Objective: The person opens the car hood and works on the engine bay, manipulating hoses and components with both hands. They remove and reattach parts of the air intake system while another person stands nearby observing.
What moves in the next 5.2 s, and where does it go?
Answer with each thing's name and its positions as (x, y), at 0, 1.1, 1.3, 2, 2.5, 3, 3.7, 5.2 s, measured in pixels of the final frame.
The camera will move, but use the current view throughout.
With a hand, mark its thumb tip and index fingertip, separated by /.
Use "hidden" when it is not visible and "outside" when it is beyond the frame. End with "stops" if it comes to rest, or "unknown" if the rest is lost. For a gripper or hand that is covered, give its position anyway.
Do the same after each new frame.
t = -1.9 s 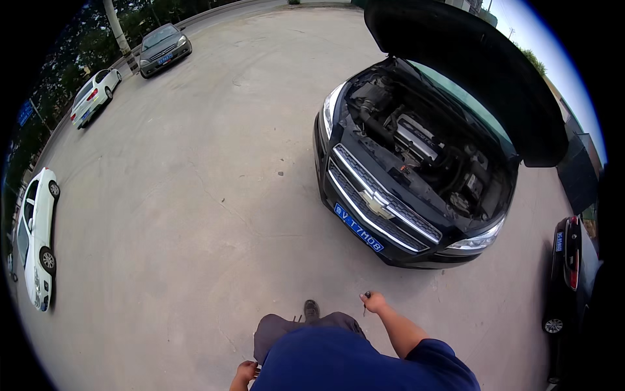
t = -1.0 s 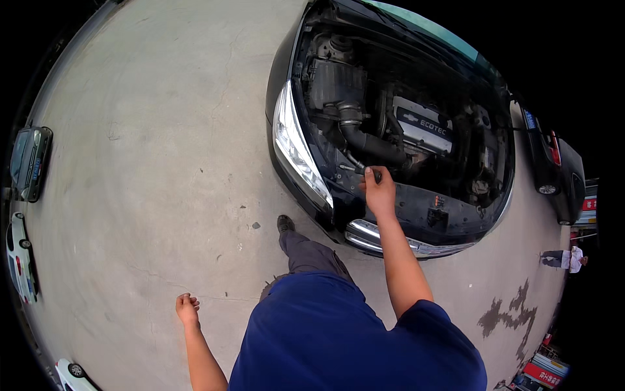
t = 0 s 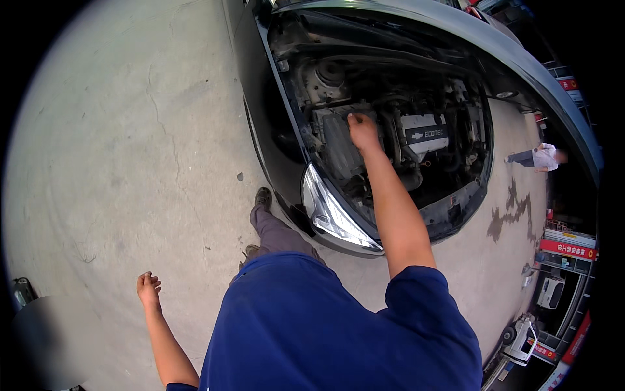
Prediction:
black-handled screwdriver: (354, 117) (341, 118) (335, 114) (340, 110) (341, 107) stops
left hand: (149, 274)/(153, 274) (164, 215)/(168, 218) (178, 240)/(181, 243) (177, 240)/(180, 243) (175, 240)/(179, 244) (175, 245)/(178, 249) (169, 238)/(172, 242) (170, 233)/(173, 237)
right hand: (349, 115)/(351, 116) (338, 118)/(341, 124) (334, 113)/(343, 113) (337, 114)/(340, 110) (336, 102)/(342, 98) (338, 103)/(342, 99) (339, 108)/(346, 100) (340, 107)/(349, 100)

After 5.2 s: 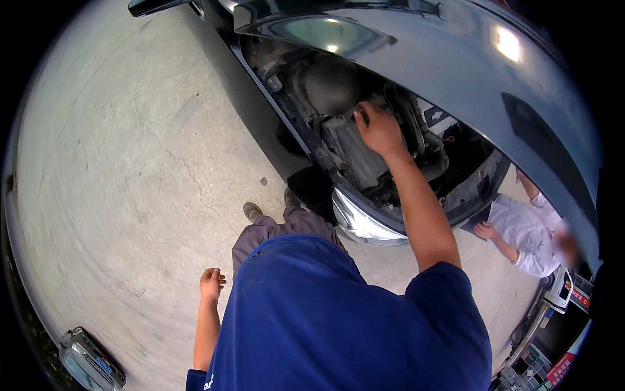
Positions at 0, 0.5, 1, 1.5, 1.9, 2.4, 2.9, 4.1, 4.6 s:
black-handled screwdriver: (362, 114) (362, 128) (389, 211) (400, 219) (401, 202) (392, 193) (382, 188) (397, 181) (390, 183)
left hand: (216, 268)/(219, 270) (210, 257)/(212, 260) (280, 161)/(280, 158) (321, 102)/(324, 94) (317, 111)/(318, 105) (343, 144)/(337, 142) (380, 157)/(388, 148) (384, 141)/(393, 126) (381, 142)/(390, 127)
right hand: (356, 116)/(363, 103) (358, 129)/(364, 118) (388, 214)/(392, 210) (402, 223)/(400, 222) (401, 206)/(402, 205) (391, 197)/(393, 195) (380, 186)/(374, 194) (394, 191)/(397, 181) (386, 193)/(390, 186)

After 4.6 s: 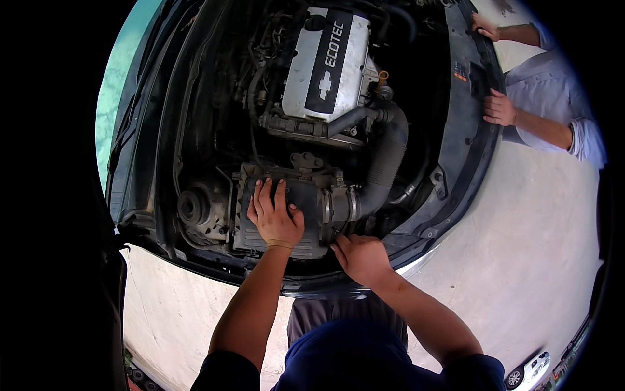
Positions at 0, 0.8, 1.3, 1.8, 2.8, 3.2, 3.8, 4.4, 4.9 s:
black-handled screwdriver: (338, 236) (338, 237) (342, 241) (339, 246) (336, 244) (340, 243) (344, 248) (342, 265) (342, 266)
right hand: (338, 254)/(340, 238) (339, 254)/(340, 234) (337, 253)/(342, 238) (339, 260)/(342, 241) (338, 257)/(339, 238) (339, 252)/(343, 237) (343, 252)/(350, 244) (338, 265)/(345, 264) (336, 265)/(346, 268)

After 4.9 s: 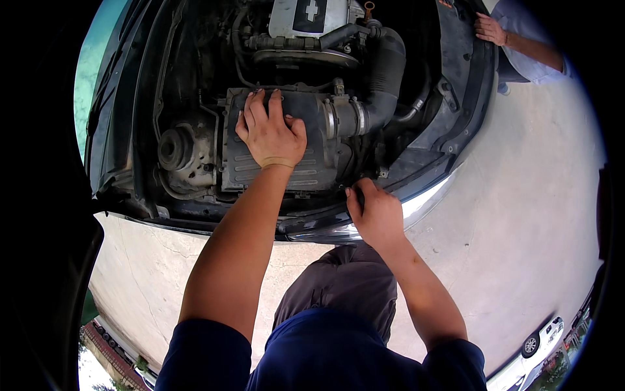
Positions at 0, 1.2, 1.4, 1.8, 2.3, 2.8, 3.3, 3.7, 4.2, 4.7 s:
black-handled screwdriver: (355, 192) (343, 179) (331, 188) (343, 185) (337, 190) (344, 189) (340, 195) (339, 199) stops
right hand: (348, 191)/(361, 195) (337, 176)/(332, 171) (324, 192)/(319, 189) (337, 197)/(350, 187) (333, 204)/(339, 193) (337, 202)/(348, 194) (336, 205)/(344, 196) (342, 214)/(346, 198) (340, 211)/(343, 195) (341, 212)/(340, 186)

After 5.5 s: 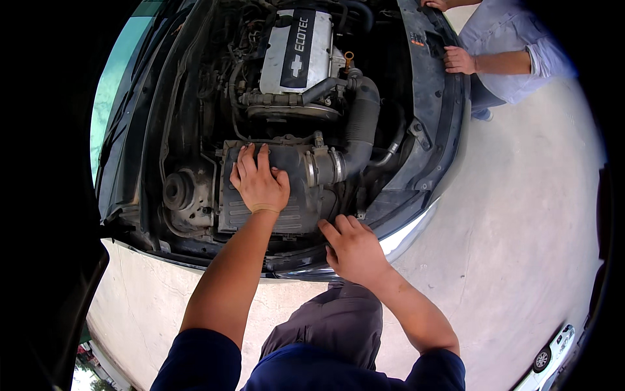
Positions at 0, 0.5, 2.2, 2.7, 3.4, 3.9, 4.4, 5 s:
black-handled screwdriver: (326, 239) (327, 229) (321, 146) (318, 144) (312, 145) (317, 155) (320, 155) (316, 139)
left hand: (274, 169)/(265, 145) (274, 172)/(265, 146) (279, 177)/(268, 152) (279, 179)/(269, 153) (280, 182)/(270, 158) (277, 184)/(265, 162) (275, 180)/(265, 157) unknown
right hand: (327, 246)/(329, 229) (334, 243)/(333, 231) (317, 153)/(316, 136) (310, 147)/(311, 136) (305, 145)/(297, 149) (309, 151)/(301, 151) (317, 159)/(306, 154) (315, 144)/(308, 137)

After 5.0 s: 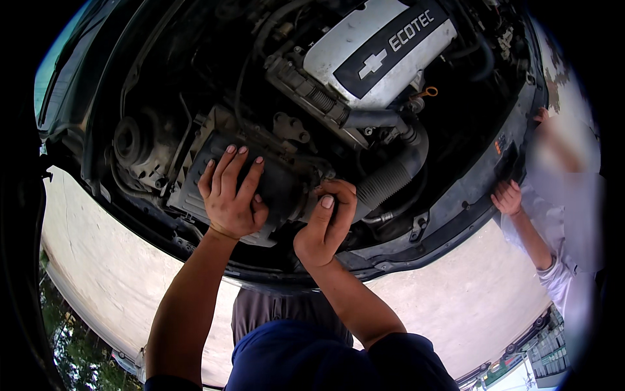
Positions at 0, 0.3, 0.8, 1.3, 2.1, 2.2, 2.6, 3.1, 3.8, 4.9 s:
black-handled screwdriver: (327, 195) (315, 186) (324, 178) (334, 187) (329, 180) (327, 178) (328, 170) (320, 173) (308, 178) (307, 188)
right hand: (322, 200)/(320, 185) (313, 191)/(298, 180) (333, 195)/(339, 190) (321, 183)/(333, 194) (332, 180)/(332, 162) (325, 184)/(342, 174) (345, 191)/(348, 183) (330, 206)/(331, 196) (310, 203)/(313, 187) (316, 208)/(311, 185)

